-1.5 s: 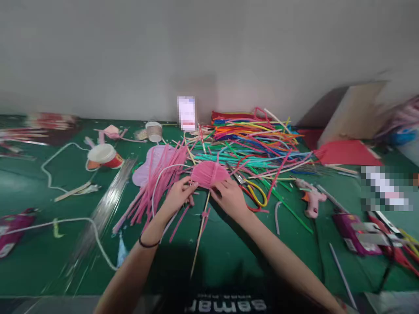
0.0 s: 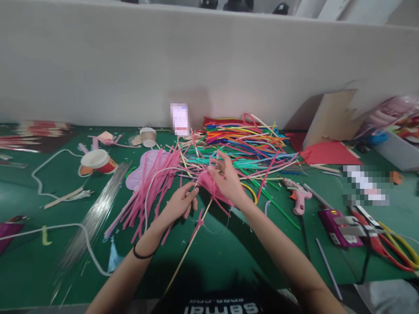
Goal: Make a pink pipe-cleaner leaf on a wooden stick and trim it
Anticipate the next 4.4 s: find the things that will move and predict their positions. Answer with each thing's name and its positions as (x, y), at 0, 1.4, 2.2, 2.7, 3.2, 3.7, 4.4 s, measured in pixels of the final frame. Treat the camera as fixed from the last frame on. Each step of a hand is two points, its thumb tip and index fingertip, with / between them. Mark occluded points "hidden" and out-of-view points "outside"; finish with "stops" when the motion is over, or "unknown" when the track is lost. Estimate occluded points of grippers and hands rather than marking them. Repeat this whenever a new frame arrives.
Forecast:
pink pipe-cleaner leaf on a wooden stick: (211, 184) (210, 177) (217, 184) (225, 189) (227, 196) (223, 191) (222, 190)
left hand: (201, 189)/(202, 188) (195, 186)/(194, 184) (196, 189)/(195, 192) (201, 196)/(202, 200) (201, 196)/(200, 199) (204, 206)/(205, 205) (211, 230)/(213, 228)
right hand: (210, 168)/(217, 151) (208, 189)/(201, 186) (195, 193)/(195, 178) (197, 173)/(212, 180) (190, 179)/(192, 180) (208, 221)/(208, 218) (220, 208)/(218, 207)

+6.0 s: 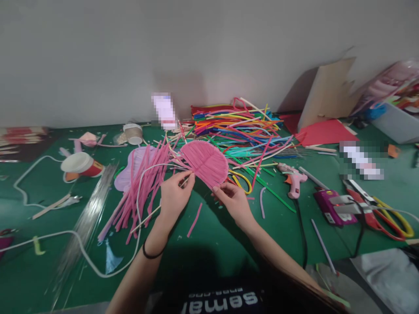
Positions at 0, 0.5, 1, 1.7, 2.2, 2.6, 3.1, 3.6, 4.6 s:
pink pipe-cleaner leaf on a wooden stick: (205, 163) (206, 165) (204, 171) (206, 191) stops
left hand: (194, 175)/(194, 173) (196, 175)/(194, 177) (195, 181)/(194, 182) (208, 217)/(210, 209) (214, 234)/(215, 212) (214, 233)/(215, 211) (216, 235)/(214, 212) (215, 235)/(214, 212) (214, 234)/(211, 214)
right hand: (213, 188)/(214, 193) (210, 189)/(212, 198) (213, 196)/(210, 201) (218, 220)/(216, 217) (222, 217)/(216, 217) (219, 219)/(215, 217) (219, 217)/(213, 216) (222, 230)/(217, 219) (220, 225)/(217, 213)

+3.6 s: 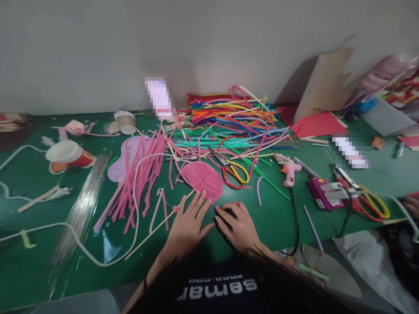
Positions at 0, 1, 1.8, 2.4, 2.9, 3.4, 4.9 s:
pink pipe-cleaner leaf on a wooden stick: (202, 180) (202, 179) (202, 177) (199, 167) (198, 166) (197, 167) (216, 216)
left hand: (213, 223)/(212, 202) (212, 222)/(209, 203) (191, 192)/(192, 191) (189, 190)/(190, 186) (190, 190)/(191, 186) (189, 189)/(191, 186) (211, 196)/(210, 178)
right hand: (220, 218)/(215, 208) (219, 213)/(215, 202) (220, 204)/(219, 206) (216, 193)/(213, 195) (215, 189)/(215, 193) (214, 187)/(212, 193) (210, 192)/(211, 191)

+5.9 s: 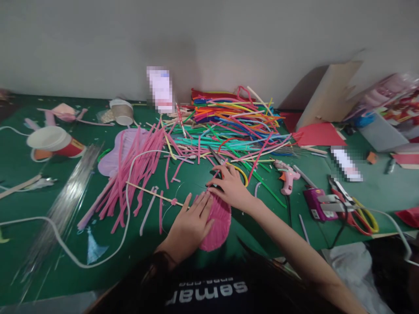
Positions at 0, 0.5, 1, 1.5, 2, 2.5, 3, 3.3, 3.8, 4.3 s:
pink pipe-cleaner leaf on a wooden stick: (215, 221) (178, 232) (176, 241) (174, 246) (171, 209) stops
left hand: (213, 219)/(213, 200) (206, 242)/(200, 214) (203, 248)/(203, 224) (202, 251)/(207, 228) (205, 241)/(202, 212) (203, 237)/(199, 211) (205, 239)/(201, 214) (205, 240)/(202, 214) (204, 239)/(202, 214) (201, 236)/(202, 214)
right hand: (211, 188)/(209, 184) (199, 201)/(200, 201) (184, 205)/(182, 195) (148, 208)/(161, 202) (202, 177)/(201, 180) (207, 220)/(201, 212) (210, 225)/(205, 223) (208, 226)/(204, 221) (207, 222)/(202, 217) (206, 220)/(203, 220)

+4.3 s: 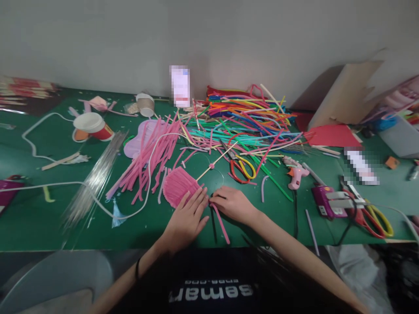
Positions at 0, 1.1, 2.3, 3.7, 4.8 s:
pink pipe-cleaner leaf on a wooden stick: (182, 189) (184, 191) (185, 193) (186, 166) (193, 162)
left hand: (208, 216)/(210, 198) (213, 229)/(211, 207) (171, 194)/(153, 178) (202, 178)/(197, 170) (209, 178)/(204, 172)
right hand: (213, 203)/(211, 203) (207, 201)/(209, 200) (213, 201)/(210, 201) (213, 183)/(205, 176) (214, 189)/(212, 186)

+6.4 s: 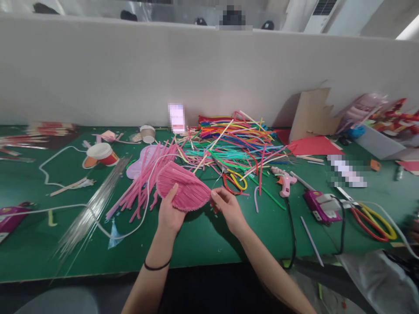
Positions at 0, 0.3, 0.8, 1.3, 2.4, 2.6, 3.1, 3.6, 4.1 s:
pink pipe-cleaner leaf on a wooden stick: (183, 187) (179, 190) (158, 184) (142, 186) (152, 188) (146, 179) (184, 138) (184, 133) (189, 137)
scissors with red and yellow handles: (230, 179) (230, 179) (228, 178) (232, 193) (219, 204) (234, 191) (236, 160) (225, 155) (226, 158)
left hand: (177, 184)/(179, 176) (169, 188)/(181, 175) (150, 189)/(163, 171) (130, 191)/(148, 173) (137, 193)/(158, 175) (131, 183)/(153, 164) (177, 134)/(196, 132) (182, 132)/(191, 130) (187, 139)/(191, 136)
right hand: (213, 192)/(210, 198) (213, 188)/(212, 192) (230, 179)/(232, 180) (224, 201)/(226, 195) (211, 209)/(203, 207) (219, 187)/(220, 196) (229, 167)/(240, 160) (218, 162)/(228, 157) (220, 164)/(230, 159)

